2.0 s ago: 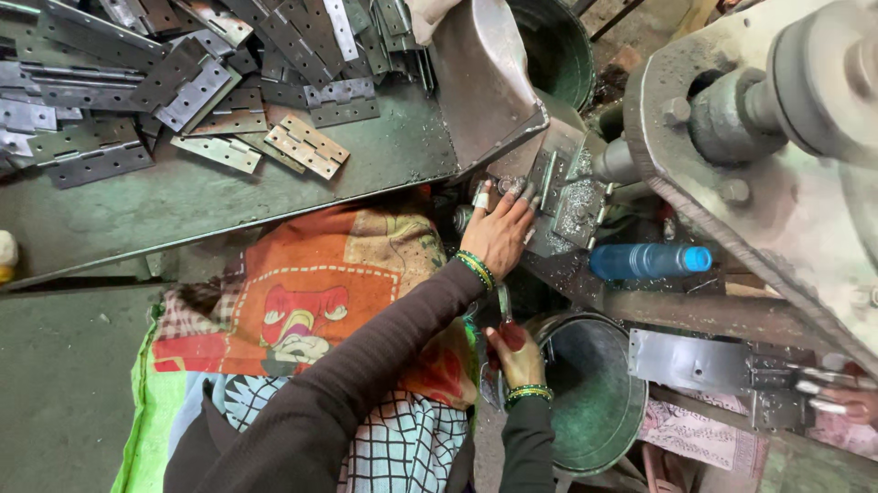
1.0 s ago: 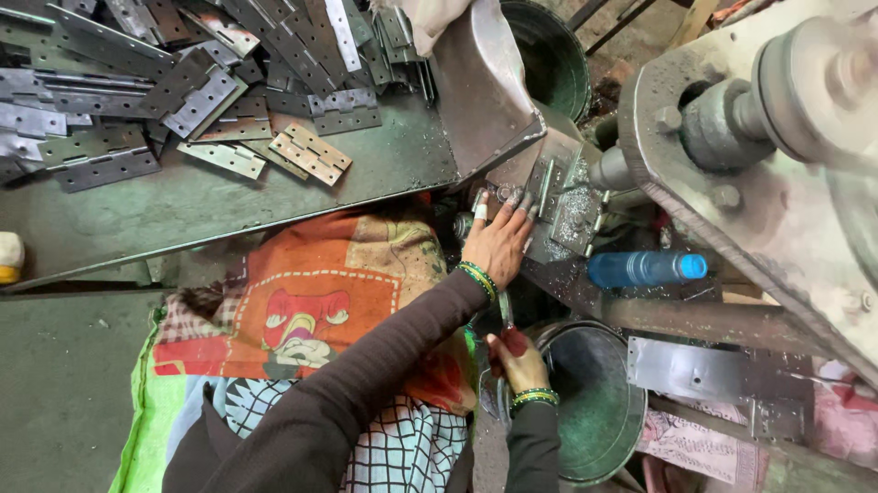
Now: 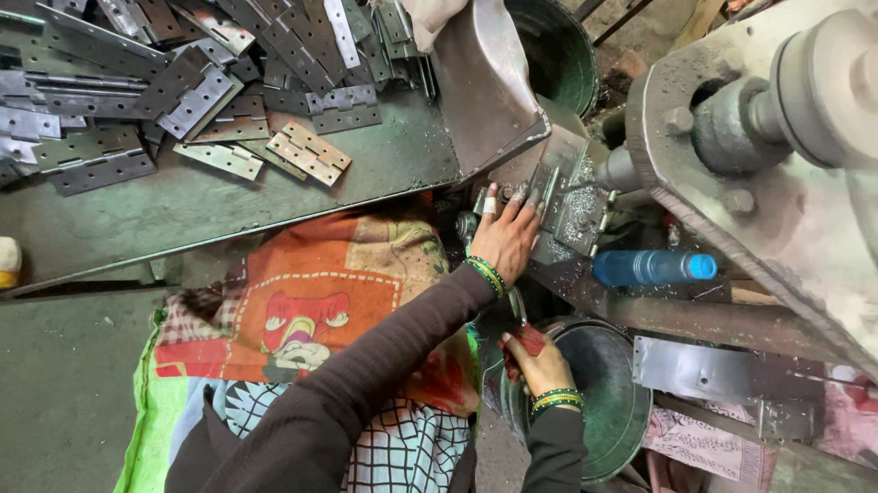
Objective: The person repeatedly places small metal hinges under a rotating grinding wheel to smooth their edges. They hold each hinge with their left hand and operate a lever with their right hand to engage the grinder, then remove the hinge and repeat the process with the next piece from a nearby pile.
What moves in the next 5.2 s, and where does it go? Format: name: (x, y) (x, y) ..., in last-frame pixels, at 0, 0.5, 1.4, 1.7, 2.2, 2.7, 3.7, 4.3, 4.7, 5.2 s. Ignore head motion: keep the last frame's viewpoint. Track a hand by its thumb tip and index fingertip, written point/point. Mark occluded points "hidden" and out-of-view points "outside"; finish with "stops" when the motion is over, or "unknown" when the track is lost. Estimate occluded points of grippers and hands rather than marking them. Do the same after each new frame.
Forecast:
steel butt hinge: (549, 192) (547, 189) (553, 182) (554, 179) (551, 178) (555, 170) (558, 170) (533, 231) (532, 226) (550, 229)
metal lever with red knob: (528, 340) (520, 339) (514, 342) (510, 340) (504, 340) (518, 344) (512, 345) (526, 338) stops
left hand: (530, 235)/(537, 206) (527, 238)/(534, 209) (532, 222)/(539, 195) (534, 219)/(540, 192) (529, 221)/(535, 196) (535, 208)/(540, 186) (537, 203)/(549, 168) (518, 260)/(528, 240) (525, 261)/(542, 251) (558, 250)/(570, 217)
right hand: (509, 339)/(515, 353) (499, 336)/(502, 343) (492, 336)/(501, 341) (494, 331)/(502, 331) (484, 337)/(494, 338) (496, 341)/(508, 347) (493, 344)/(502, 348) (505, 333)/(521, 343) (504, 336)/(521, 345) (504, 336)/(509, 346)

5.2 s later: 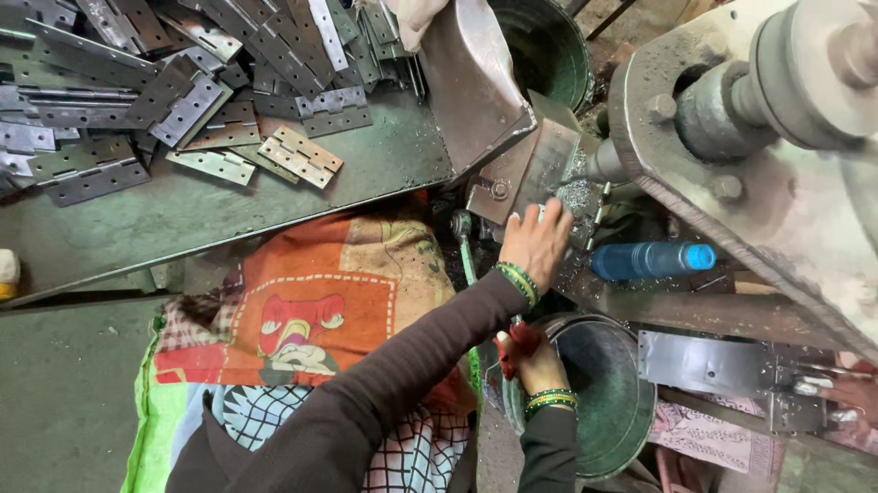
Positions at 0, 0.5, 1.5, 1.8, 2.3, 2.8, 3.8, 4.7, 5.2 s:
steel butt hinge: (546, 225) (545, 230) (539, 212) (529, 212) (535, 199) stops
left hand: (555, 246)/(566, 212) (521, 256)/(530, 210) (529, 246)/(535, 204) (515, 250)/(521, 214) (522, 235)/(529, 198) (520, 242)/(527, 204) (523, 239)/(529, 205) (518, 242)/(527, 204) (520, 236)/(527, 210)

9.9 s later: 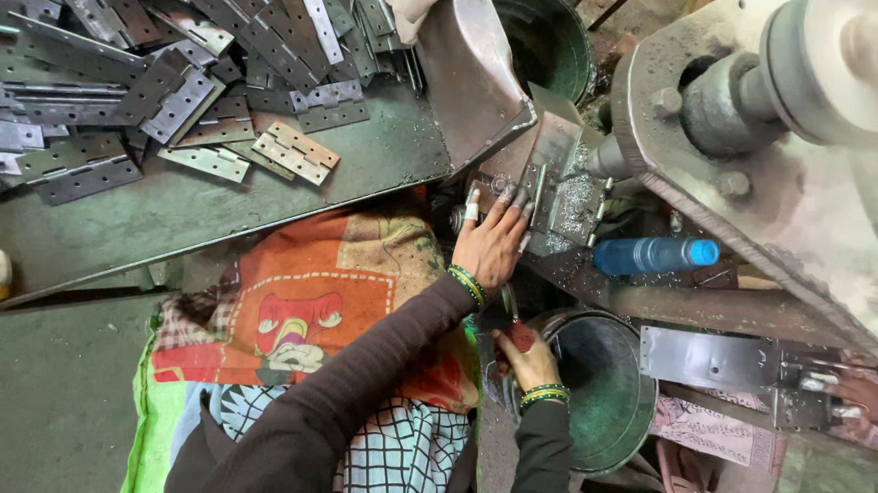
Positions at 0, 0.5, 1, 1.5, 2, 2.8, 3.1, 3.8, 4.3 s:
left hand: (519, 251)/(523, 213) (529, 234)/(530, 203) (527, 233)/(531, 202) (523, 240)/(527, 204) (520, 240)/(525, 208) (518, 245)/(523, 211) stops

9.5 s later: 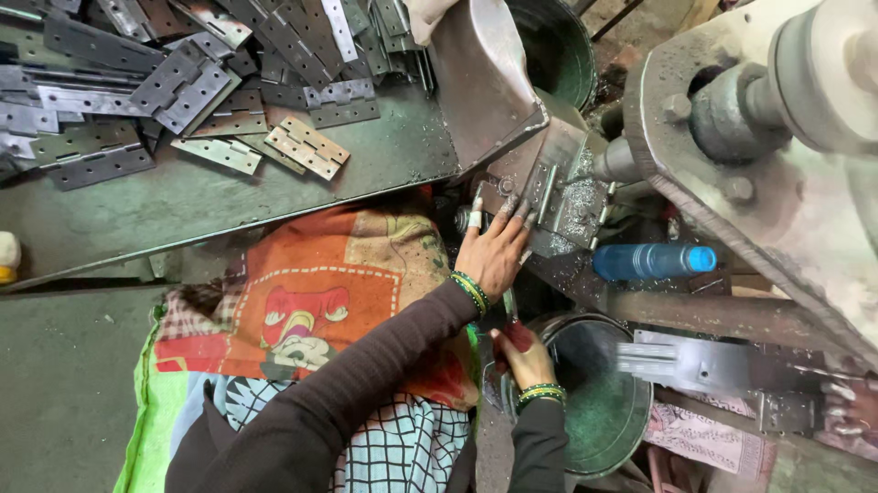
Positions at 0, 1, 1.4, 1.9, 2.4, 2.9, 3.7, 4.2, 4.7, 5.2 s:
left hand: (515, 252)/(528, 213) (516, 255)/(525, 219) (527, 236)/(531, 210) (521, 250)/(526, 218) (521, 256)/(527, 222) stops
right hand: (493, 329)/(500, 338) (498, 331)/(503, 346) (495, 332)/(499, 341) (485, 336)/(496, 338) (492, 338)/(498, 349) (492, 342)/(497, 354) (495, 336)/(506, 344) (497, 344)/(508, 355) (486, 333)/(495, 334) (488, 332)/(499, 333)

